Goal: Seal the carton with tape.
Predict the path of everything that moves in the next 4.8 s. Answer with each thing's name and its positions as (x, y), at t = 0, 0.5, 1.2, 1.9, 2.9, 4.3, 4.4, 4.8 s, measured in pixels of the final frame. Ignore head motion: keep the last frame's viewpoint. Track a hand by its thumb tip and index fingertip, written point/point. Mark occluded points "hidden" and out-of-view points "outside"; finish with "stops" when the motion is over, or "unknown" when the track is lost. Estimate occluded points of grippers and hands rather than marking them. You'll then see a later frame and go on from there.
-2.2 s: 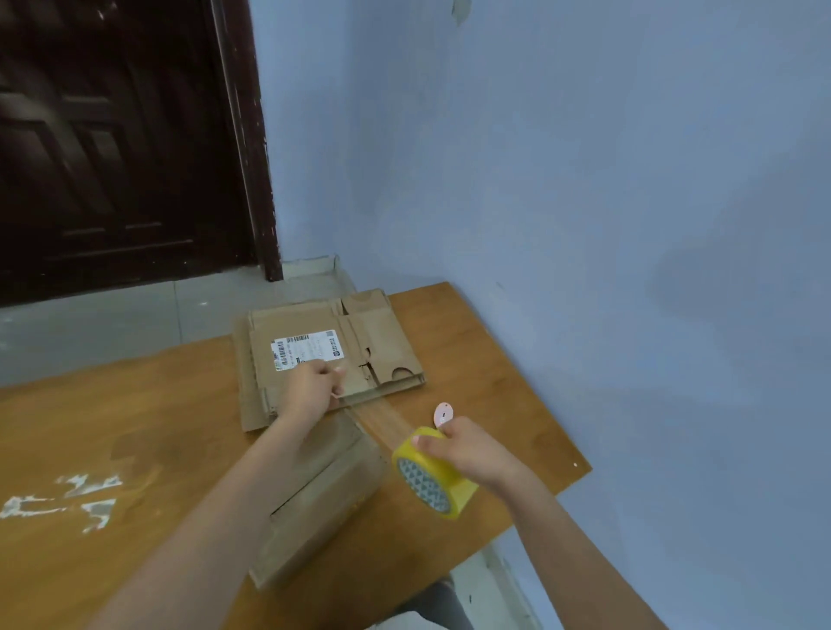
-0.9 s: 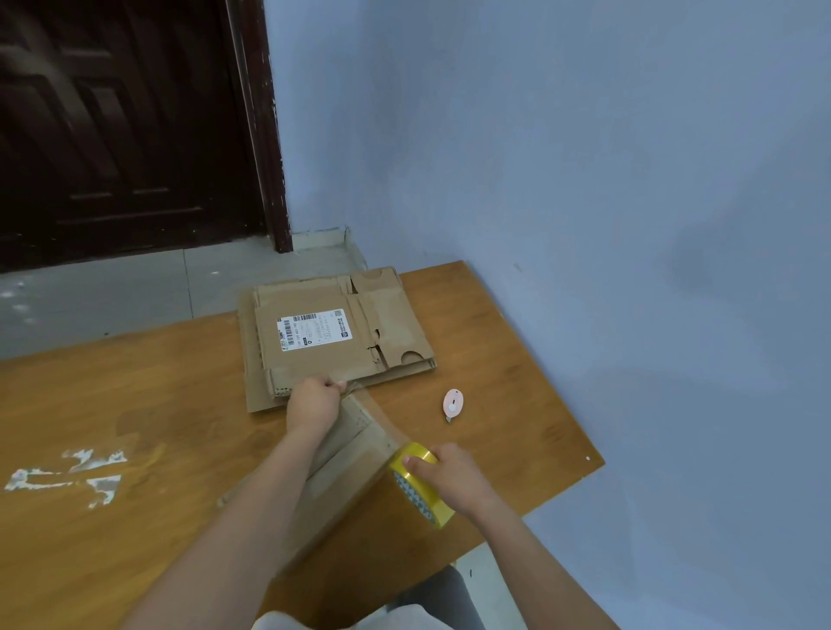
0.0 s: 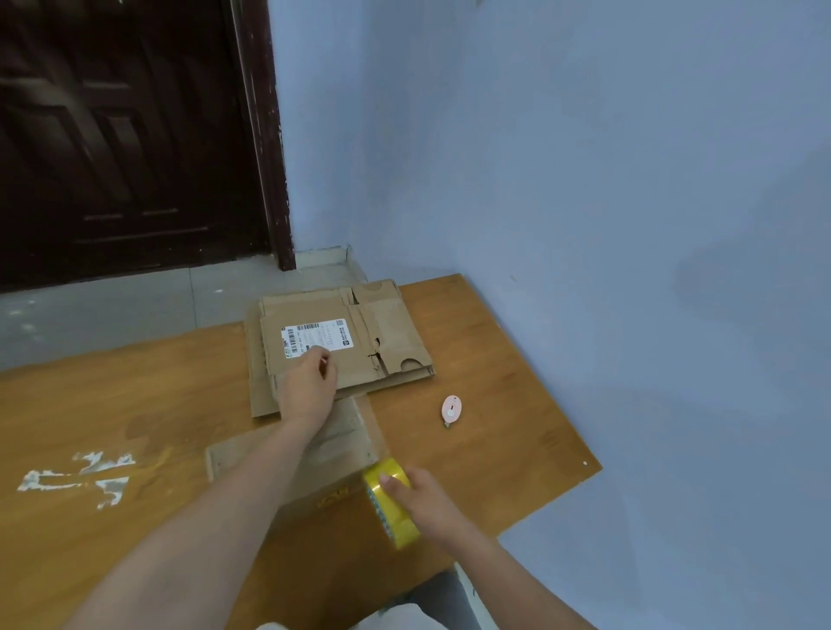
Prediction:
small brown cardboard carton: (299, 461) (256, 461) (262, 447) (263, 446) (261, 451) (260, 451) (257, 451) (163, 489)
yellow roll of packing tape: (392, 503) (358, 492) (351, 514) (352, 512) (350, 519) (350, 531) (362, 534) (392, 553)
small pink oval cutter: (451, 409) (451, 409) (451, 409) (444, 425) (388, 470) (419, 479) stops
left hand: (329, 359)/(330, 362) (335, 450)/(328, 434) (361, 494)/(321, 441) (363, 497)/(325, 433) (363, 503)/(324, 446) (336, 469)/(325, 435) (332, 470)/(322, 433) (261, 478)/(243, 453)
right hand: (370, 468)/(380, 471) (350, 476)/(344, 488) (371, 488)/(352, 493) (433, 431)/(448, 418) (380, 470)/(399, 477) (358, 513)/(355, 507) (366, 506)/(362, 502) (373, 511)/(370, 509)

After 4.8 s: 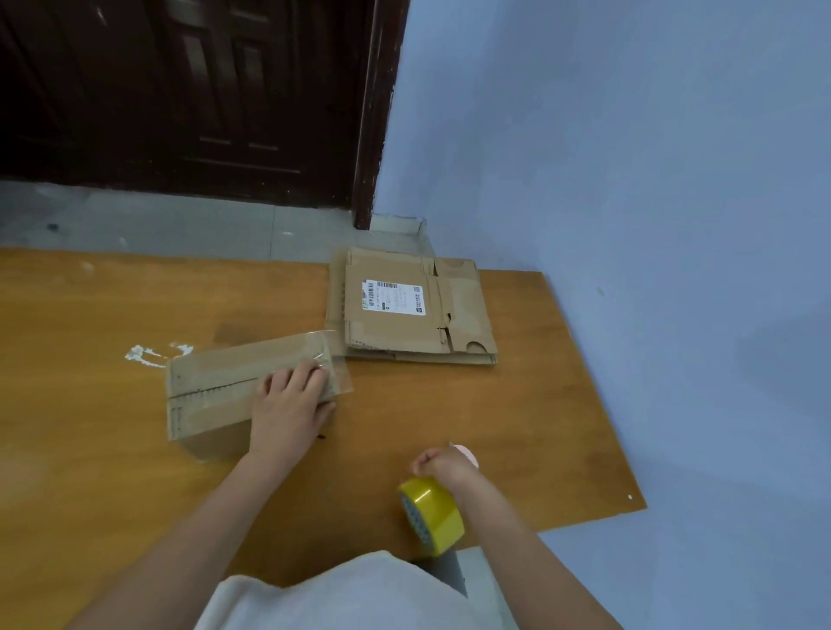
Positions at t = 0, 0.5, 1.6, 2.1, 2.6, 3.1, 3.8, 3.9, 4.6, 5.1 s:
small brown cardboard carton: (249, 392) (245, 392) (244, 389) (242, 395) (216, 421) (202, 429) stops
yellow roll of packing tape: (431, 516) (404, 466) (387, 429) stops
left hand: (327, 411)/(317, 383) (323, 407)/(312, 378) (326, 407)/(313, 377) (324, 421)/(313, 385) (301, 454)/(291, 422) (286, 414)/(280, 421) (283, 417)/(273, 419) stops
right hand: (417, 473)/(417, 470) (390, 412)/(382, 407) (359, 388)/(344, 366) (345, 353)/(333, 350) (318, 409)/(302, 398) (300, 383)/(293, 358) (304, 374)/(307, 383) (310, 385)/(311, 390) (315, 451)/(306, 424) (297, 453)/(310, 440)

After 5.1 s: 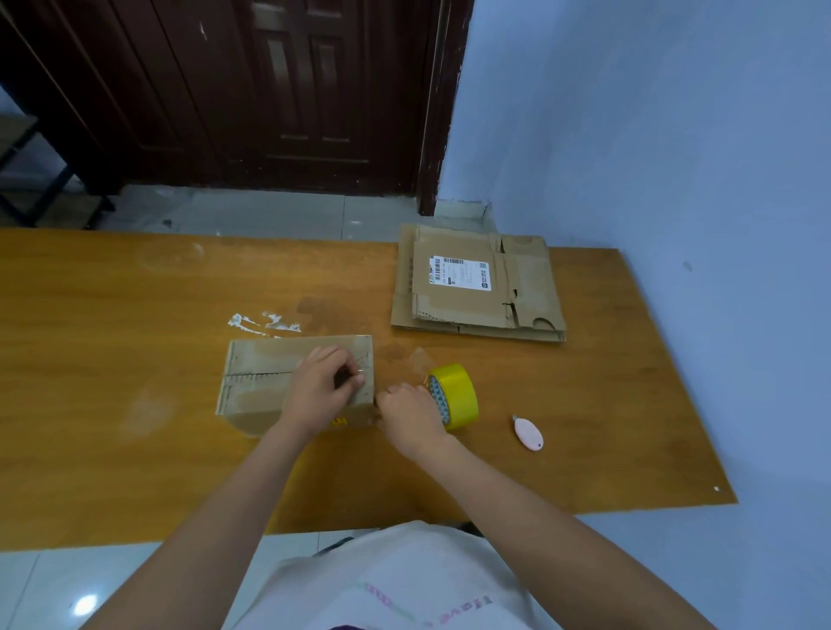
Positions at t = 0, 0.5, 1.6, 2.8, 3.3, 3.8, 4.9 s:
yellow roll of packing tape: (452, 396) (452, 396) (452, 396) (452, 396) (452, 396) (453, 405) (458, 370)
left hand: (360, 376)/(351, 376) (363, 376)/(352, 378) (341, 363)/(339, 364) (333, 396)/(313, 323) (399, 368)/(399, 363) (419, 388)/(412, 394) (485, 316)/(483, 328)
right hand: (371, 409)/(382, 399) (373, 402)/(383, 395) (373, 320)/(378, 316) (372, 376)/(387, 392) (424, 365)/(433, 368) (433, 374)/(440, 378) (477, 356)/(487, 340)

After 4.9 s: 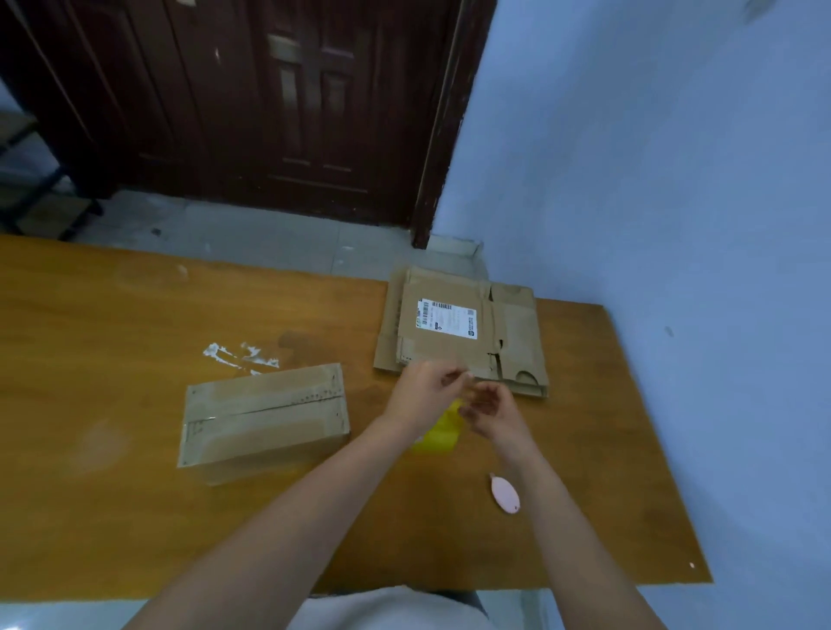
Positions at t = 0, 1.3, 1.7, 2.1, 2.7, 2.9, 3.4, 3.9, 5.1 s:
yellow roll of packing tape: (438, 429) (381, 449) (358, 470) (351, 472) (354, 463) (353, 466) (351, 471) (357, 466) (375, 473)
left hand: (468, 375)/(466, 386) (351, 319)/(344, 310) (336, 331)/(334, 343) (335, 333)/(337, 343) (338, 329)/(341, 336) (339, 330)/(340, 338) (337, 360)/(322, 366) (316, 345)/(321, 335) (328, 406)/(339, 361)
right hand: (458, 413)/(469, 396) (363, 395)/(365, 414) (356, 435)/(353, 440) (344, 453)/(340, 468) (349, 447)/(346, 459) (348, 451)/(343, 461) (345, 453)/(343, 465) (346, 453)/(349, 462) (376, 457)/(369, 464)

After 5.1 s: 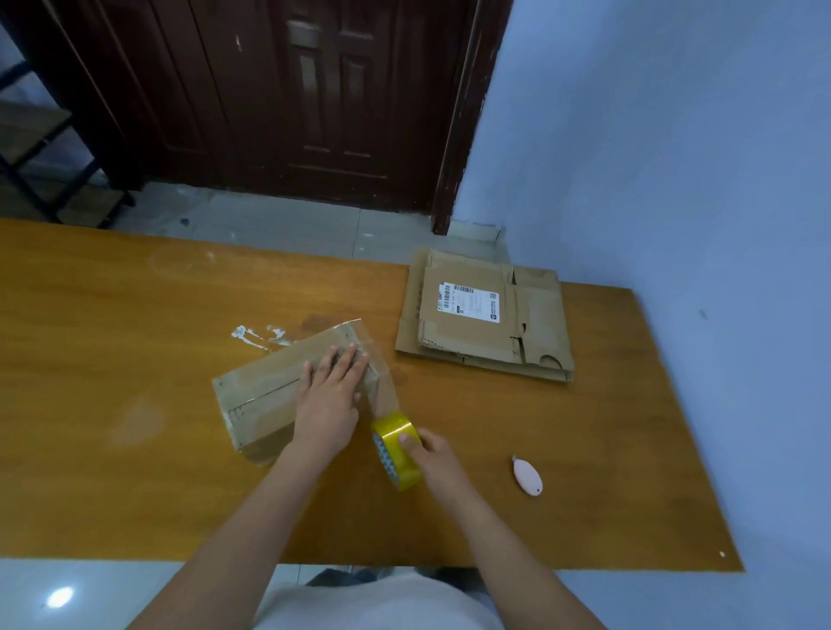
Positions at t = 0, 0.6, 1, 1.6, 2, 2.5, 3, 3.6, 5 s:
yellow roll of packing tape: (397, 451) (404, 458) (407, 456) (407, 458) (406, 456) (407, 457) (408, 460) (405, 467) (384, 482)
small pink oval cutter: (527, 477) (527, 477) (525, 469) (408, 402) (405, 396) (460, 399) (472, 423) stops
left hand: (351, 386)/(361, 342) (407, 428)/(360, 346) (406, 429)/(367, 345) (404, 426)/(368, 344) (403, 425)/(368, 343) (407, 430)/(367, 342) (408, 430)/(367, 342) (411, 434)/(366, 343) (401, 448)/(369, 346)
right hand: (398, 436)/(392, 443) (417, 421)/(402, 428) (503, 467)/(544, 457) (389, 406)/(395, 394) (387, 388)/(398, 388) (447, 390)/(456, 396) (389, 406)/(382, 417) (397, 423)/(398, 436) (405, 430)/(404, 429)

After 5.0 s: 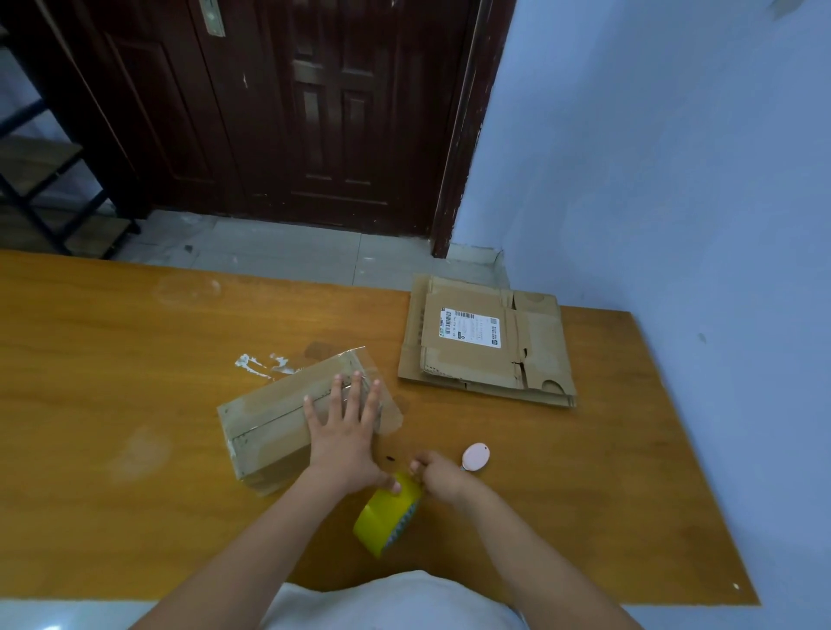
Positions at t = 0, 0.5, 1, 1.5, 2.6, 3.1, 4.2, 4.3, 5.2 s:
small brown cardboard carton: (299, 421) (300, 419) (300, 418) (300, 418) (300, 418) (300, 418) (303, 416) (303, 415) (286, 436)
yellow roll of packing tape: (388, 514) (376, 510) (410, 494) (399, 515) (436, 487) (435, 477) (424, 493) stops
left hand: (405, 479)/(373, 376) (402, 460)/(370, 373) (405, 485)/(399, 475) (430, 518)/(410, 504) (453, 446)/(443, 452) (444, 459)/(413, 473) (354, 374)/(349, 356) (352, 375)/(351, 354) (350, 415)/(342, 374)
right hand: (409, 460)/(407, 458) (403, 468)/(400, 482) (434, 467)/(442, 476) (433, 461)/(433, 464) (430, 429)/(435, 416) (441, 393)/(439, 391) (379, 432)/(375, 428) (381, 444)/(382, 438) (367, 411)/(352, 393)

